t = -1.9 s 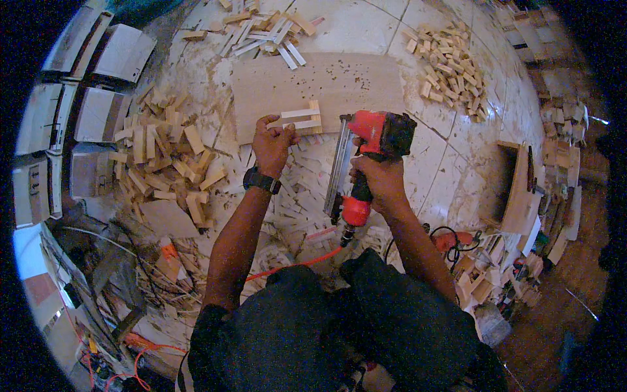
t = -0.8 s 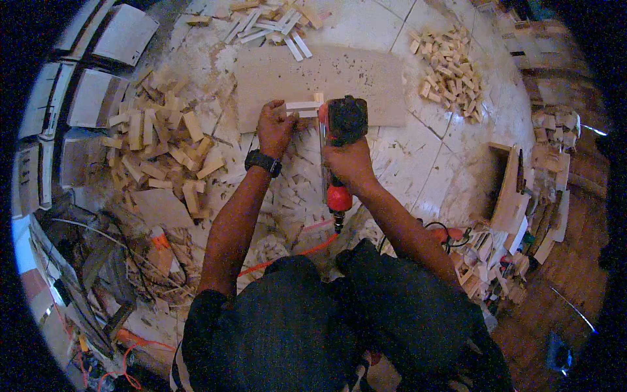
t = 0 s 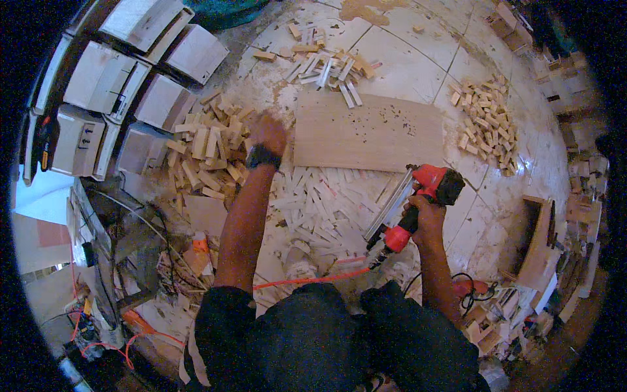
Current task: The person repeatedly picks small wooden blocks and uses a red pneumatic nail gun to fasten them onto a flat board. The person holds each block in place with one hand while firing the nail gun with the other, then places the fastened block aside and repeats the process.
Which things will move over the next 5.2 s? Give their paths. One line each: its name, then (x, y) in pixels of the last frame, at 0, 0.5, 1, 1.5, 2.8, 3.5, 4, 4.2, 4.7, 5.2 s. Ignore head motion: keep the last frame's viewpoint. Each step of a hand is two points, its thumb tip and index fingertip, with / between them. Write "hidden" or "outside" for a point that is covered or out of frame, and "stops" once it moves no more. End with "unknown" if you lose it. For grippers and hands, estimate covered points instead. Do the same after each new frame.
red pneumatic nail gun: (415, 201) (415, 199) (420, 201) (420, 202) (403, 191) (381, 174) (378, 172) (374, 171) (379, 171) (405, 188)
small wooden block: hidden (341, 142) (369, 149) (359, 149) stops
left hand: (282, 127)/(273, 115) (343, 149)/(333, 141) (361, 149)/(366, 145) (361, 162)/(352, 147) (331, 153)/(332, 149) (333, 151)/(335, 152) (335, 155)/(337, 153) (336, 155)/(337, 152) (336, 153)/(337, 149) (337, 159)/(330, 148)
right hand: (411, 198)/(417, 189) (408, 197)/(414, 187) (410, 200)/(416, 190) (412, 200)/(417, 193) (391, 193)/(397, 182) (367, 181)/(372, 168) (365, 178)/(369, 169) (361, 178)/(365, 169) (367, 176)/(371, 167) (392, 189)/(398, 177)

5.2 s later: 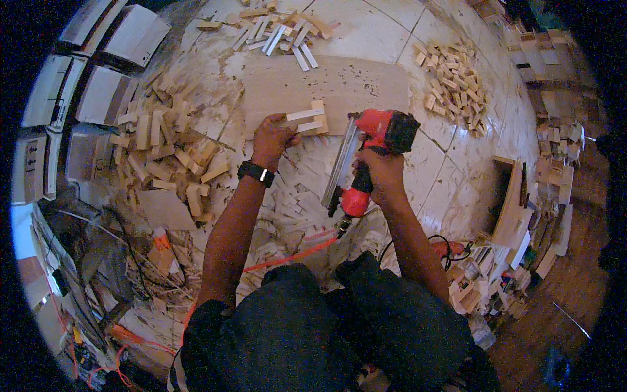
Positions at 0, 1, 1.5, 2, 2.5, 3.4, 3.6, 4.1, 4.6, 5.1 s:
red pneumatic nail gun: (371, 153) (348, 149) (340, 146) (388, 152) (391, 158) (390, 165) stops
small wooden block: (319, 117) (319, 117) (319, 117) (320, 116) (238, 62) (317, 55) stops
pair of thin white strips: (306, 121) (305, 118) (305, 117) (308, 116) (311, 98) (318, 64) stops
small wooden block: hidden hidden hidden hidden hidden (304, 130) (317, 123) (312, 121) stops
left hand: (293, 128)/(285, 117) (300, 122)/(288, 109) (300, 121)/(291, 105) (299, 119)/(296, 111) (239, 80)/(232, 70) (302, 117)/(297, 119) (316, 115)/(306, 112) (306, 148)/(307, 131) (295, 176)/(305, 159) (282, 160)/(285, 156)
right hand: (358, 155)/(363, 142) (333, 157)/(336, 142) (326, 153)/(328, 142) (375, 149)/(381, 140) (383, 155)/(391, 142) (382, 163)/(387, 151) (384, 164)/(389, 152) (386, 162)/(391, 151) (387, 162)/(391, 157) (386, 164)/(390, 156)

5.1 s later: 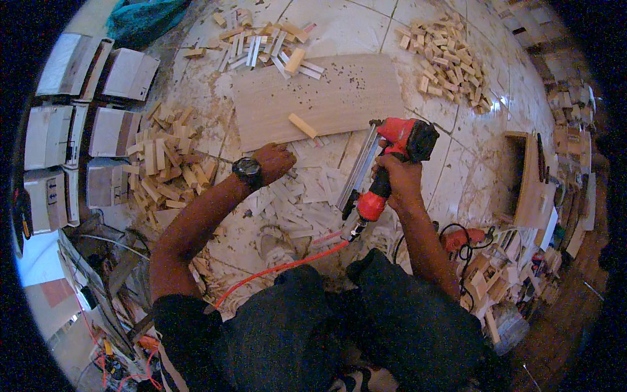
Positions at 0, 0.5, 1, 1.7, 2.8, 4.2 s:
red pneumatic nail gun: (389, 160) (382, 156) (369, 153) (371, 155) (371, 151) (345, 129)
small wooden block: (303, 125) (303, 125) (303, 125) (318, 123) (325, 109) (325, 109)
pair of thin white strips: (291, 171) (292, 136) (289, 136) (318, 114) (308, 112) (312, 110)
left hand: (283, 167)/(287, 163) (286, 145)/(286, 141) (283, 135)/(278, 130) (315, 117)/(315, 111) (305, 115)/(304, 114) (308, 114)/(308, 112)
right hand: (380, 156)/(384, 147) (373, 154)/(377, 147) (358, 155)/(362, 140) (360, 156)/(364, 143) (358, 152)/(363, 140) (330, 139)/(331, 130)

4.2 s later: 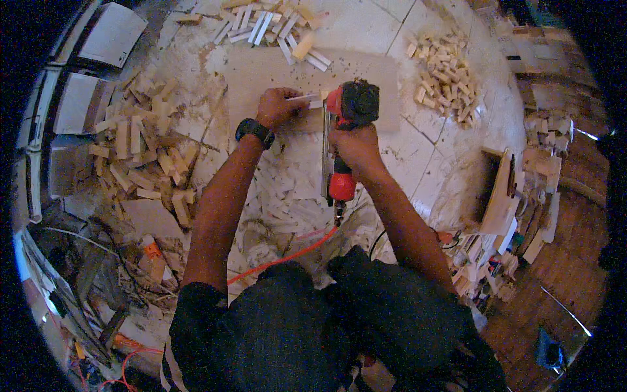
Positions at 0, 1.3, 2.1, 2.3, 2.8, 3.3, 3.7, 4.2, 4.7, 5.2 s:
red pneumatic nail gun: (348, 129) (362, 151) (348, 142) (362, 149) (380, 159) (389, 160) stops
left hand: (302, 105)/(301, 101) (309, 116)/(289, 93) (309, 114)/(290, 93) (307, 113)/(295, 99) (300, 96)/(293, 77) (203, 133)/(191, 120) (180, 165)/(174, 155) (306, 120)/(290, 104) (321, 131)/(300, 120) (302, 117)/(309, 115)
right hand: (331, 137)/(333, 128) (346, 156)/(353, 140) (333, 148)/(335, 136) (350, 147)/(355, 137) (371, 156)/(376, 143) (381, 157)/(387, 145) (380, 160)/(385, 147) (382, 161)/(387, 148) (376, 160)/(381, 147) (377, 160)/(381, 150)

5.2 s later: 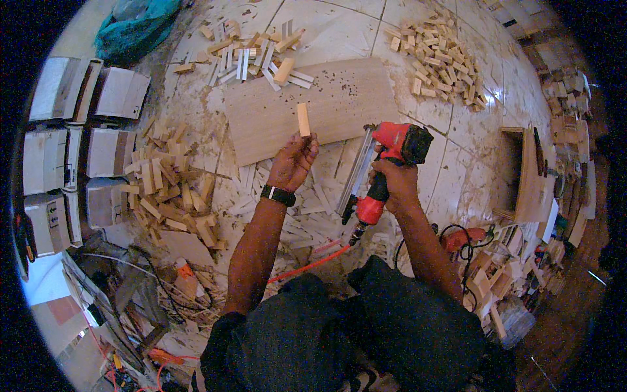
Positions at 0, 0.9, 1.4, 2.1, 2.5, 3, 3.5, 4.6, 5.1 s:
red pneumatic nail gun: (386, 165) (386, 165) (390, 165) (345, 151) (336, 150) (333, 147) (381, 156) (381, 166) (378, 168)
thin white strip: hidden hidden (309, 161) (298, 131) (296, 133) (298, 133) (298, 127) stops
left hand: (298, 136)/(305, 133) (321, 145)/(309, 131) (298, 154)/(293, 147) (292, 138)/(285, 134) (294, 138)/(285, 137) (297, 139)/(289, 139) (290, 132)/(281, 127) (266, 141)/(257, 136) (278, 152)/(266, 138)
right hand: (375, 164)/(380, 152) (377, 163)/(382, 155) (380, 163)/(384, 152) (330, 160)/(333, 147) (322, 159)/(325, 148) (317, 153)/(319, 148) (371, 155)/(375, 142) (371, 165)/(375, 155) (367, 168)/(369, 154)

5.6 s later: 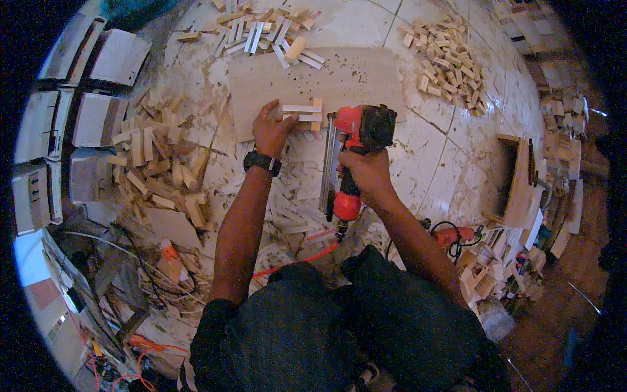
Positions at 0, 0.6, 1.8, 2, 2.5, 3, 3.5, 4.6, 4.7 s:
red pneumatic nail gun: (356, 152) (342, 145) (381, 156) (379, 155) (382, 157) stops
small wooden block: hidden hidden hidden (183, 148) (309, 114) stops
left hand: (297, 118)/(278, 102) (300, 117)/(283, 98) (229, 132)/(213, 120) (217, 151)/(208, 142) (306, 104)/(297, 97) (314, 173)/(308, 159) (318, 171)/(312, 165) (285, 132)/(285, 137) (284, 126)/(284, 131)
right hand: (340, 159)/(344, 145) (325, 155)/(327, 144) (374, 154)/(378, 140) (372, 151)/(376, 139) (371, 155)/(376, 141) stops

